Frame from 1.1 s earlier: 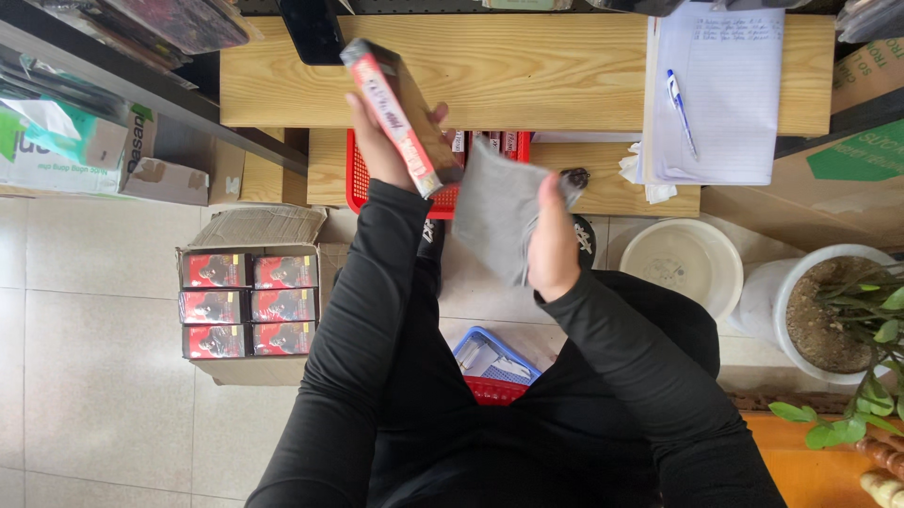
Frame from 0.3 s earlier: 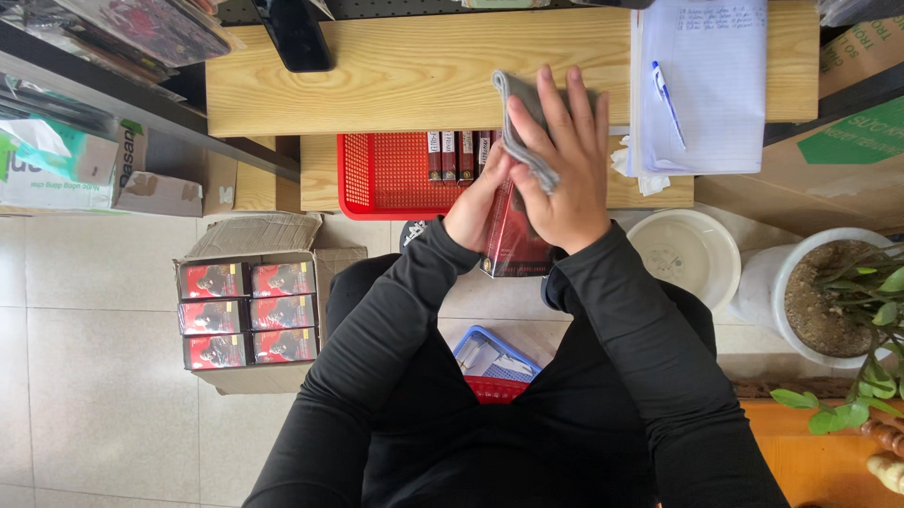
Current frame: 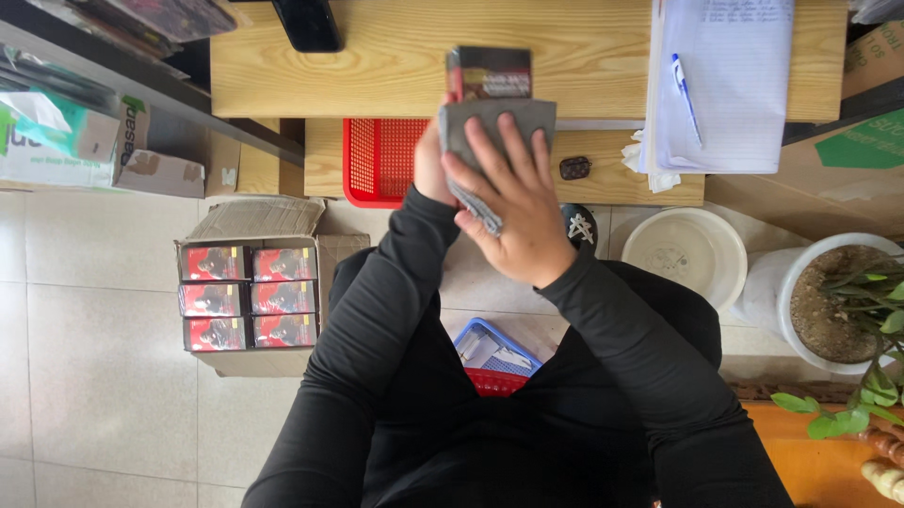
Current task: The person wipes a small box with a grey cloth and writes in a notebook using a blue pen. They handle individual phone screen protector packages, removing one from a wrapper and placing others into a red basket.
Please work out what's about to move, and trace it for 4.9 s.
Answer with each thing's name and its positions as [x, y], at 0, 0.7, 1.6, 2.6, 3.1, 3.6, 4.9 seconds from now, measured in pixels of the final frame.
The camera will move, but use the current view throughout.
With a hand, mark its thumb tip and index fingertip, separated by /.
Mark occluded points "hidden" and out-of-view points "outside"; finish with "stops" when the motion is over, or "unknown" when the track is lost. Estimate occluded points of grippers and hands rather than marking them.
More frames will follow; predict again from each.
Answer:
red and black small box: [489, 106] [501, 157] [437, 117] [435, 120] [474, 131] [521, 204] [436, 124]
grey cloth: [494, 152] [580, 124] [463, 207] [515, 206] [587, 148] [581, 145] [571, 73]
left hand: [449, 112]/[471, 84] [478, 121]/[500, 103] [385, 85]/[426, 83] [393, 160]/[390, 106] [464, 134]/[458, 80] [523, 209]/[539, 145] [378, 96]/[412, 68]
right hand: [457, 219]/[446, 164] [574, 149]/[575, 100] [434, 268]/[419, 205] [537, 183]/[508, 155] [597, 182]/[572, 123] [579, 192]/[545, 136] [582, 116]/[631, 83]

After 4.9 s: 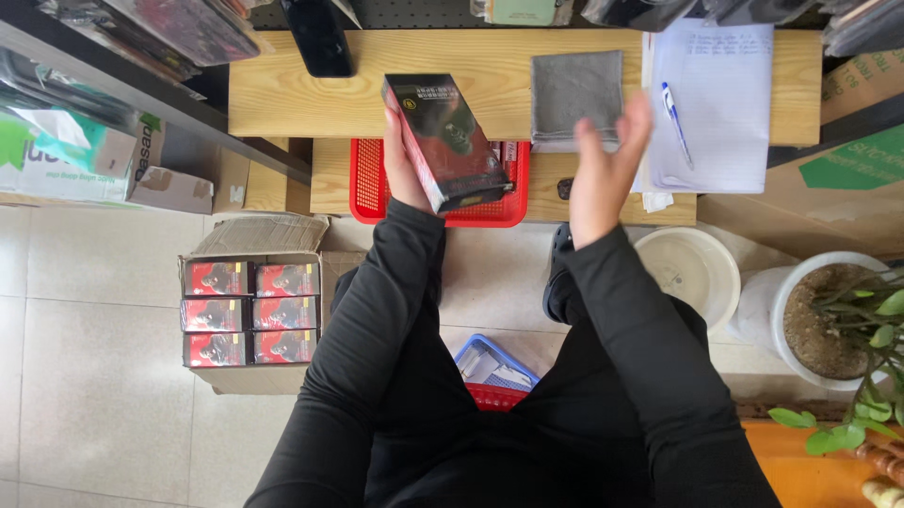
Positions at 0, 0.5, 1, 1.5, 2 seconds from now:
left hand: [394, 114]/[426, 90] [417, 119]/[458, 113] [413, 112]/[449, 113] [389, 119]/[424, 107] [392, 122]/[420, 109]
right hand: [583, 137]/[629, 108] [495, 188]/[498, 180] [496, 189]/[512, 181] [464, 226]/[469, 202] [463, 224]/[461, 190]

